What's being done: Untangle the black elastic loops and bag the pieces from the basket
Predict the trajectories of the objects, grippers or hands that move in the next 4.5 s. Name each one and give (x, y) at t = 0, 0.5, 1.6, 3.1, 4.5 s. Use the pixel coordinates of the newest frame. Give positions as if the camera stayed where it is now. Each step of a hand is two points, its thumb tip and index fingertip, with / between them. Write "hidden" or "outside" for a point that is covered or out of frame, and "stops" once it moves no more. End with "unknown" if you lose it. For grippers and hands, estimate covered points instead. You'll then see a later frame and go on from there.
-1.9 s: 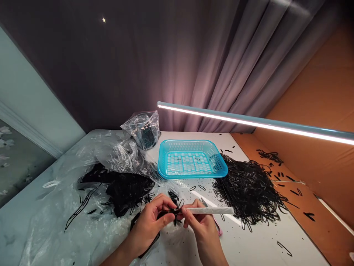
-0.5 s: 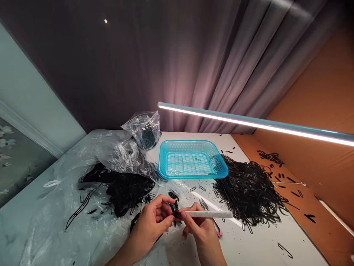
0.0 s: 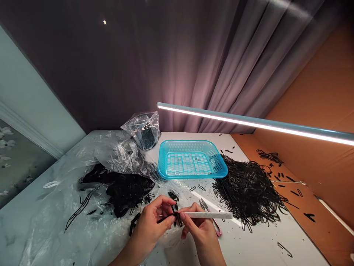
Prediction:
left hand: (177, 217)/(176, 206) (178, 212)/(179, 213) (177, 211)/(175, 214) (177, 210)/(177, 212) (176, 219)/(173, 215)
right hand: (182, 212)/(178, 216) (183, 210)/(180, 218) (187, 212)/(187, 219) (184, 209)/(183, 219) (183, 210)/(183, 216)

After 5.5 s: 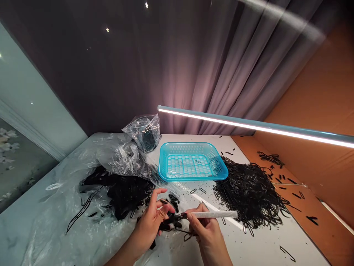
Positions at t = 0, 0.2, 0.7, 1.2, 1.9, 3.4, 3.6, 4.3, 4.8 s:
flat white stick tool: (213, 214) (216, 211) (208, 214) (212, 219) (216, 215) (222, 223) (219, 220) (220, 218) (217, 221)
tangled bunch of black elastic loops: (174, 220) (176, 217) (176, 219) (177, 219) (173, 222) (183, 219) (182, 219) (180, 220) (180, 218)
left hand: (170, 203)/(169, 196) (177, 219)/(176, 207) (178, 219)/(177, 211) (179, 221)/(179, 208) (172, 207)/(171, 207) (186, 221)/(185, 222) (187, 222)/(184, 222) (171, 203)/(170, 200) (180, 217)/(179, 219)
right hand: (190, 213)/(190, 219) (193, 209)/(195, 216) (185, 213)/(186, 220) (185, 212)/(185, 222) (193, 210)/(198, 222) (193, 216)/(192, 222) (191, 212)/(191, 219) (195, 211)/(197, 222) (190, 213)/(189, 219)

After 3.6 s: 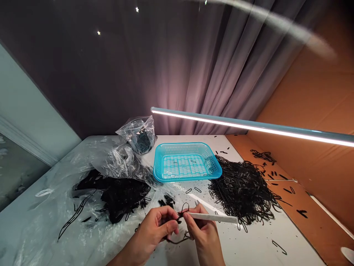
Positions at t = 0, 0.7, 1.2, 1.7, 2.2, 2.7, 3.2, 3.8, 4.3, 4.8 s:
flat white stick tool: (212, 218) (213, 216) (211, 219) (206, 217) (211, 219) (210, 217) (223, 228) (237, 239) (226, 239) (225, 234)
tangled bunch of black elastic loops: (177, 219) (175, 220) (175, 218) (173, 219) (175, 219) (171, 221) (173, 224) (186, 230) stops
left hand: (181, 222)/(178, 222) (165, 204)/(165, 201) (175, 218)/(174, 220) (174, 221)/(174, 226) (177, 223)/(175, 227) (165, 205)/(170, 208) (169, 209)/(173, 210) (191, 225)/(188, 223) (191, 230)/(188, 235) (187, 228)/(186, 233)
right hand: (186, 212)/(185, 219) (189, 211)/(192, 221) (185, 213)/(184, 219) (182, 215)/(182, 222) (183, 211)/(182, 219) (185, 213)/(186, 223) (192, 217)/(192, 225) (209, 222)/(209, 230) (195, 226)/(193, 235) (192, 222)/(190, 229)

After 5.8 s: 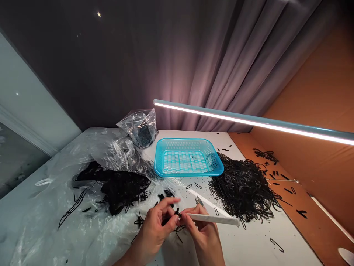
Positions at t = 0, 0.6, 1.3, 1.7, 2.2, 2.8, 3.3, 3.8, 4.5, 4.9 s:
flat white stick tool: hidden (220, 218) (208, 213) (209, 211) (207, 211) (211, 212) (208, 211) (212, 208) (207, 209) (209, 209)
tangled bunch of black elastic loops: (176, 219) (166, 221) (174, 227) (174, 221) (172, 217) (172, 215) (171, 217) (173, 217) (173, 213) (173, 213)
left hand: (180, 216)/(179, 208) (163, 204)/(162, 193) (173, 222)/(178, 203) (177, 228)/(180, 211) (176, 218)/(177, 205) (178, 216)/(178, 201) (178, 210)/(177, 217) (173, 204)/(177, 207) (178, 215)/(173, 212) (178, 215)/(175, 202)

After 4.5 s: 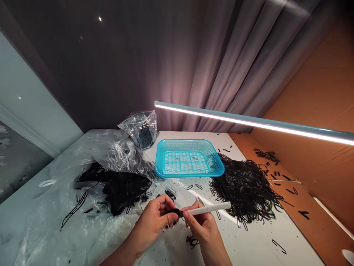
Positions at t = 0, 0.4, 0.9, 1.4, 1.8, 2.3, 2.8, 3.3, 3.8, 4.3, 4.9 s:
flat white stick tool: (208, 209) (210, 210) (212, 208) (213, 207) (207, 206) (210, 208) (207, 210) (195, 208) (208, 205) stops
left hand: (179, 215)/(174, 212) (179, 215)/(177, 202) (182, 214)/(183, 212) (174, 203)/(170, 210) (178, 209)/(174, 205) (180, 212)/(175, 212) (174, 208)/(172, 215) (177, 219)/(176, 223) (174, 203)/(176, 212) (178, 210)/(176, 213) (179, 211)/(174, 214)
right hand: (186, 211)/(185, 216) (186, 209)/(186, 219) (186, 206)/(185, 214) (188, 206)/(189, 214) (184, 207)/(183, 213) (185, 206)/(185, 213) (182, 208)/(182, 216) (181, 209)/(187, 220) (189, 202)/(193, 212) (185, 205)/(187, 212) (184, 207)/(188, 216)

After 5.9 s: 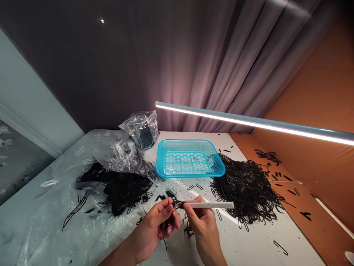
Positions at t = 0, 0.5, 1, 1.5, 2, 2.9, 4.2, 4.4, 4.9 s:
flat white stick tool: (210, 205) (212, 203) (210, 204) (212, 208) (211, 207) (235, 205) (217, 205) (216, 205) (215, 208)
tangled bunch of black elastic loops: (174, 209) (172, 212) (173, 211) (174, 211) (175, 209) (190, 214) (184, 209) (182, 209) (179, 211)
left hand: (176, 206)/(177, 213) (173, 204)/(178, 209) (175, 205)/(173, 219) (179, 207)/(177, 211) (178, 211)/(176, 215) (169, 202)/(179, 201) (184, 204)/(181, 212) (182, 206)/(180, 212) (182, 212)/(176, 202)
right hand: (186, 202)/(186, 211) (188, 203)/(189, 211) (187, 203)/(189, 209) (187, 206)/(188, 213) (185, 203)/(183, 208) (203, 201)/(204, 207) (193, 205)/(196, 210) (191, 204)/(194, 213) (188, 204)/(189, 214)

